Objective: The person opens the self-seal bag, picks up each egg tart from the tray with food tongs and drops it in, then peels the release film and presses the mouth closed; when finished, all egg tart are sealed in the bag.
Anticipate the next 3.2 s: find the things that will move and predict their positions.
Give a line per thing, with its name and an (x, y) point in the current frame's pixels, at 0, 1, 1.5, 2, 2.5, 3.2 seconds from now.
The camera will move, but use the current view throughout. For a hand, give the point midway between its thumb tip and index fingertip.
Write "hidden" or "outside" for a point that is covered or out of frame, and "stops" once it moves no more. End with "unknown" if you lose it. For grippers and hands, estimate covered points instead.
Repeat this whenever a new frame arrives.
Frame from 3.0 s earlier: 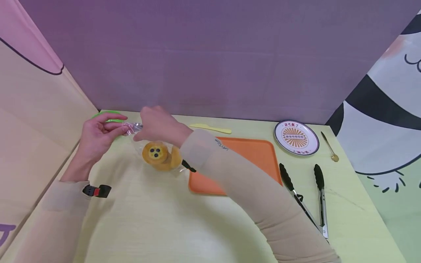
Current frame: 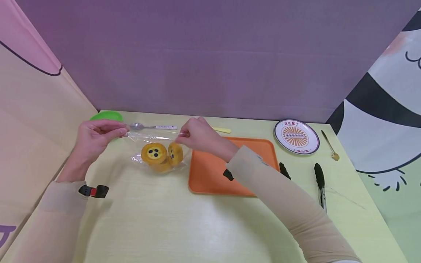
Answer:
clear self-seal bag with egg tarts: (159, 153) (156, 154) (151, 160) (149, 165) (155, 161) (158, 162)
left hand: (122, 129) (117, 129) (108, 139) (111, 138) (127, 132) (132, 136)
right hand: (175, 144) (182, 141) (178, 149) (176, 147) (180, 137) (180, 134)

